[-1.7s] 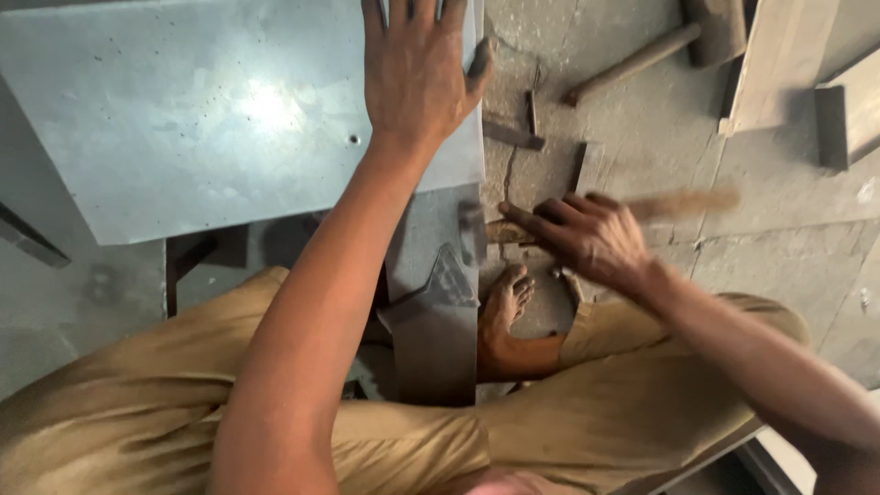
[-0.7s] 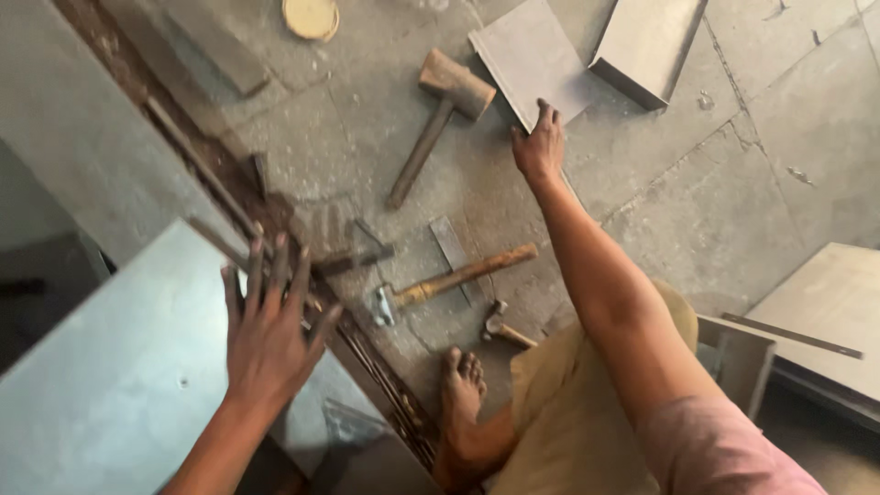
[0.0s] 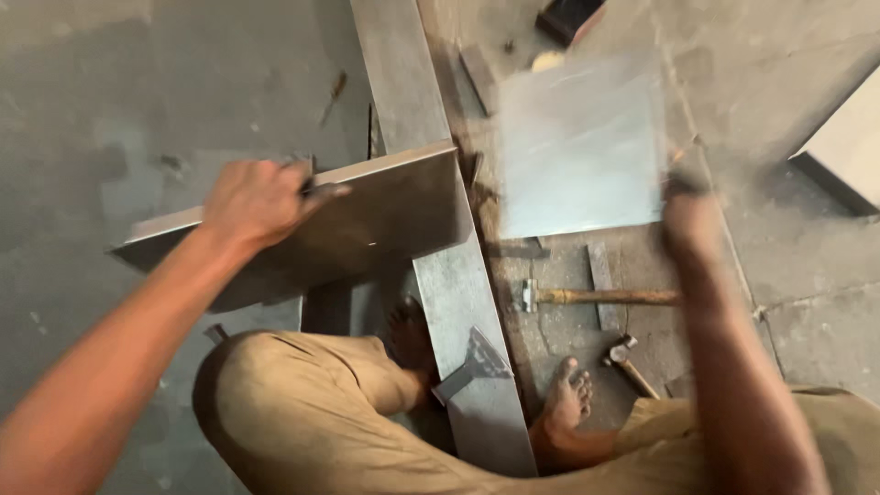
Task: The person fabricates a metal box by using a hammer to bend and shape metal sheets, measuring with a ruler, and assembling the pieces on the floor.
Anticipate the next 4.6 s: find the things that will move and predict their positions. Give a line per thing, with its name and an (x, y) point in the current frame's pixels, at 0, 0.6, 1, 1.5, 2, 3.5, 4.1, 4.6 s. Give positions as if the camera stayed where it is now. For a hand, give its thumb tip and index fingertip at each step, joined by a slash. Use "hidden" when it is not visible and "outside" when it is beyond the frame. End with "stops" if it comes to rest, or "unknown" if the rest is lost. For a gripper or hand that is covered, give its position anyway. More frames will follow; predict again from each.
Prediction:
long rectangular metal panel with folded edges: (303, 234) (149, 200) (787, 2) (613, 143) (575, 168) (575, 169) (577, 159) (577, 159)
square metal sheet with a folded lip: (580, 144) (430, 222) (430, 222) (408, 229) (403, 227) (405, 228) (442, 198) (389, 199)
steel hammer with a long wooden handle: (605, 297) (605, 297) (605, 297) (605, 297) (605, 297) (605, 297) (596, 298) (492, 102)
left hand: (337, 192)/(296, 186) (329, 168)/(284, 161) (468, 116)/(462, 83) (467, 201)/(430, 157) (472, 203)/(428, 160) (410, 194)/(362, 168) (351, 203)/(374, 177) (343, 214)/(367, 196)
right hand: (662, 179)/(661, 183) (514, 224)/(498, 106) (760, 90)/(807, 50) (594, 202)/(597, 189) (569, 216)/(567, 209) (577, 210)/(570, 204) (559, 316)/(559, 296) (507, 129)/(502, 106)

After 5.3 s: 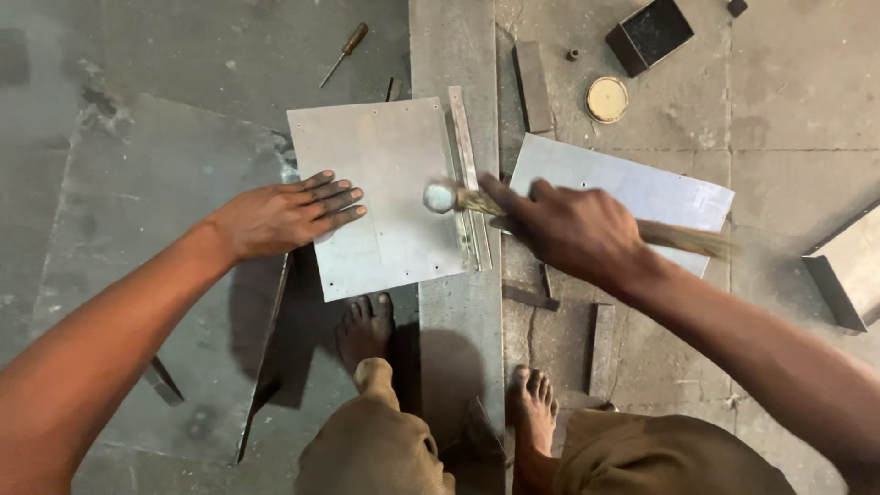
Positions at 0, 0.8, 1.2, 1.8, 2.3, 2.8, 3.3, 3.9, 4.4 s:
long rectangular metal panel with folded edges: (619, 203) (619, 203) (619, 203) (619, 203) (641, 210) (730, 213) (624, 202) stops
square metal sheet with a folded lip: (389, 195) (416, 184) (423, 181) (444, 170) (455, 160) (438, 203) (433, 200) stops
steel hammer with a long wooden handle: (571, 220) (614, 265) (580, 179) (560, 364) stops
left hand: (320, 223)/(353, 202) (464, 260)/(469, 151) (462, 259)/(469, 152) (406, 267)/(454, 216) (438, 96)/(423, 55) (505, 210)/(480, 155) (513, 222)/(466, 163) stops
right hand: (510, 210)/(497, 174) (572, 264)/(590, 237) (555, 186)/(571, 155) (567, 311)/(572, 305) (652, 236)/(646, 229) (705, 256)/(702, 240) (627, 241)/(619, 229) (629, 244)/(620, 229) (638, 240)/(627, 235)

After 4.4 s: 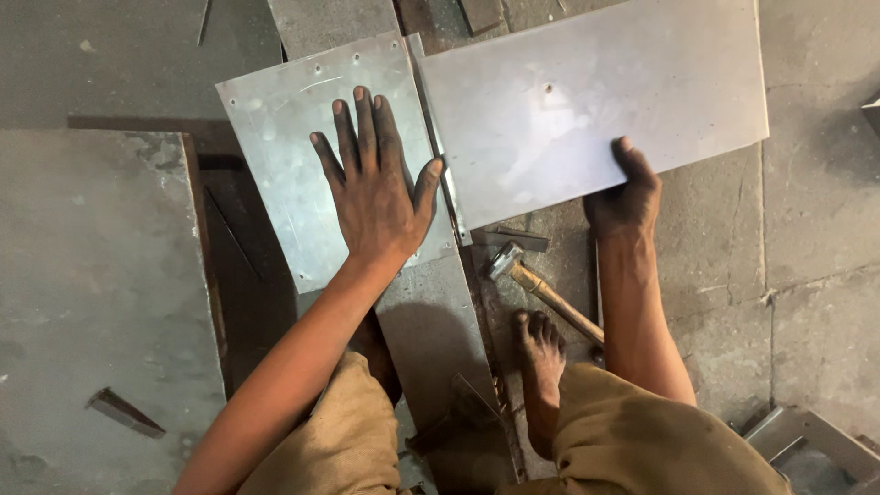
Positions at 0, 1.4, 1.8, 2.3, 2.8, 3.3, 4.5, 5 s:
long rectangular metal panel with folded edges: (598, 107) (586, 147) (599, 144) (647, 99) (616, 107) (589, 105) (645, 81) (259, 370)
square metal sheet with a folded lip: (341, 162) (343, 163) (341, 164) (340, 162) (338, 161) (334, 161) (317, 104) (311, 62)
steel hammer with a long wooden handle: (553, 300) (534, 318) (545, 315) stops
left hand: (444, 162)/(375, 102) (426, 157)/(376, 103) (427, 156)/(374, 102) (428, 157)/(377, 102) (437, 160)/(376, 103) (446, 165)/(377, 104) (403, 94)/(352, 31) outside
right hand: (626, 143)/(614, 136) (514, 299)/(514, 271) (607, 180)/(598, 176) (659, 160)/(656, 155) (641, 157)/(623, 141) (621, 157)/(614, 128) (657, 139)/(639, 120) (335, 442)/(296, 354)

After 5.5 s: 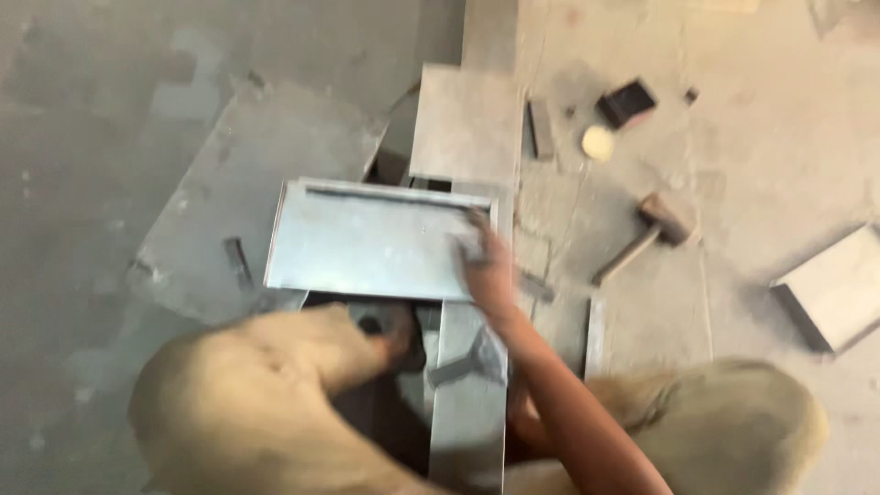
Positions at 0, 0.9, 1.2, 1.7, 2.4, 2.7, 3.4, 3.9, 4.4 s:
steel hammer with a long wooden handle: (562, 324) (617, 225) (609, 293) (639, 242) (555, 270) (433, 209) (603, 333) (591, 331) (496, 285)
wide flat-bladed steel chisel: (472, 362) (461, 353) (409, 251) (458, 273) (461, 274) (468, 273) (443, 272) (448, 274) (444, 280)
flat rectangular steel bar: (595, 337) (595, 337) (595, 337) (595, 337) (595, 337) (595, 337) (595, 337) (578, 325) (485, 301)
left hand: (513, 432)/(510, 372) (448, 356)/(424, 343) (417, 227)/(396, 220) (475, 256)/(457, 262) (486, 275)/(479, 280) (488, 274)/(477, 282) (454, 277)/(437, 274) (450, 278)/(434, 277) (458, 269)/(445, 278)
right hand: (460, 246)/(466, 221) (594, 251)/(614, 250) (548, 310)/(554, 297) (599, 265)/(628, 251) (502, 266)/(481, 227) (430, 242)/(408, 154) (581, 306)/(604, 306) (580, 310)/(587, 302) (487, 277)/(502, 259)

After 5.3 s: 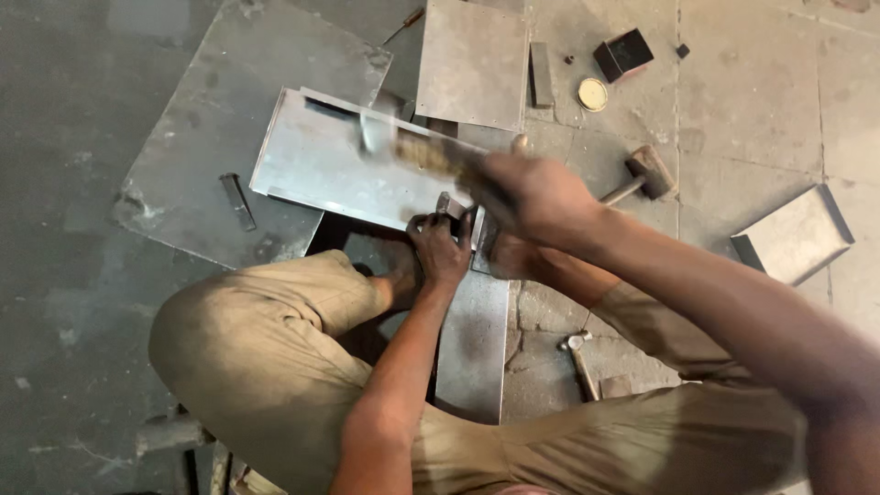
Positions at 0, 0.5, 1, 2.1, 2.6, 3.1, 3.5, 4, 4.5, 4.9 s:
long rectangular metal panel with folded edges: (371, 165) (371, 165) (371, 165) (371, 165) (366, 156) (369, 185) (381, 167) (381, 170) (380, 170) (510, 50)
steel hammer with a long wooden handle: (474, 168) (491, 82) (574, 187) (590, 270) (822, 157) (602, 182) (564, 212) (560, 206) (561, 242) (568, 233)
wide flat-bladed steel chisel: (454, 213) (452, 215) (463, 172) (480, 312) stops
flat rectangular steel bar: (485, 241) (485, 241) (485, 241) (557, 300) (569, 287) stops
left hand: (469, 217)/(457, 214) (470, 215)/(453, 203) (455, 189)/(456, 173) (434, 309)/(445, 289) (424, 204)/(399, 157) (463, 175)/(413, 176) (469, 170)/(420, 175) (454, 162)/(415, 180) (430, 174)/(395, 165) (528, 66)/(530, 48)
right hand: (488, 194)/(471, 152) (476, 151)/(457, 104) (548, 212)/(567, 198) (582, 244)/(595, 250) (771, 163)/(824, 121) (578, 180)/(585, 140) (543, 207)/(543, 178) (544, 206)/(528, 188) (539, 220)/(546, 207) (526, 166)/(520, 140)

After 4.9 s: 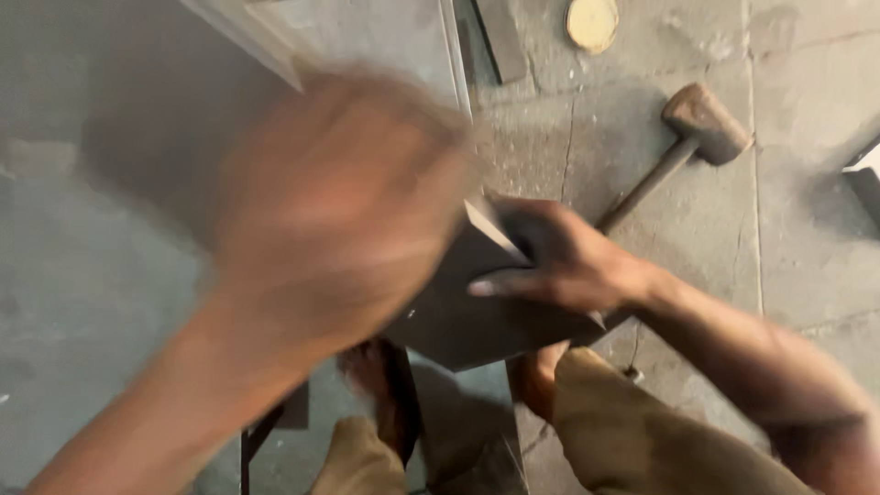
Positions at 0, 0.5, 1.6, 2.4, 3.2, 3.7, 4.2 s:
long rectangular metal panel with folded edges: (371, 206) (815, 44) (623, 158) (631, 150) (657, 167) stops
square metal sheet with a folded lip: (378, 34) (366, 107) (382, 200) (385, 200) (454, 216) (365, 235) (363, 255)
steel hammer with a long wooden handle: (593, 266) (605, 262) (605, 262) (605, 262) (605, 267) (581, 169) (574, 256)
left hand: (425, 216)/(416, 173) (452, 131)/(421, 59) (486, 207)/(414, 144) (485, 203)/(415, 142) (324, 240)/(328, 207) (299, 269)/(334, 242) (280, 269)/(321, 243)
right hand: (493, 303)/(478, 228) (833, 156)/outside (621, 212)/(611, 189) (621, 213)/(611, 190) (568, 259)/(585, 235) (547, 188)/(563, 135) (557, 267)/(555, 234)

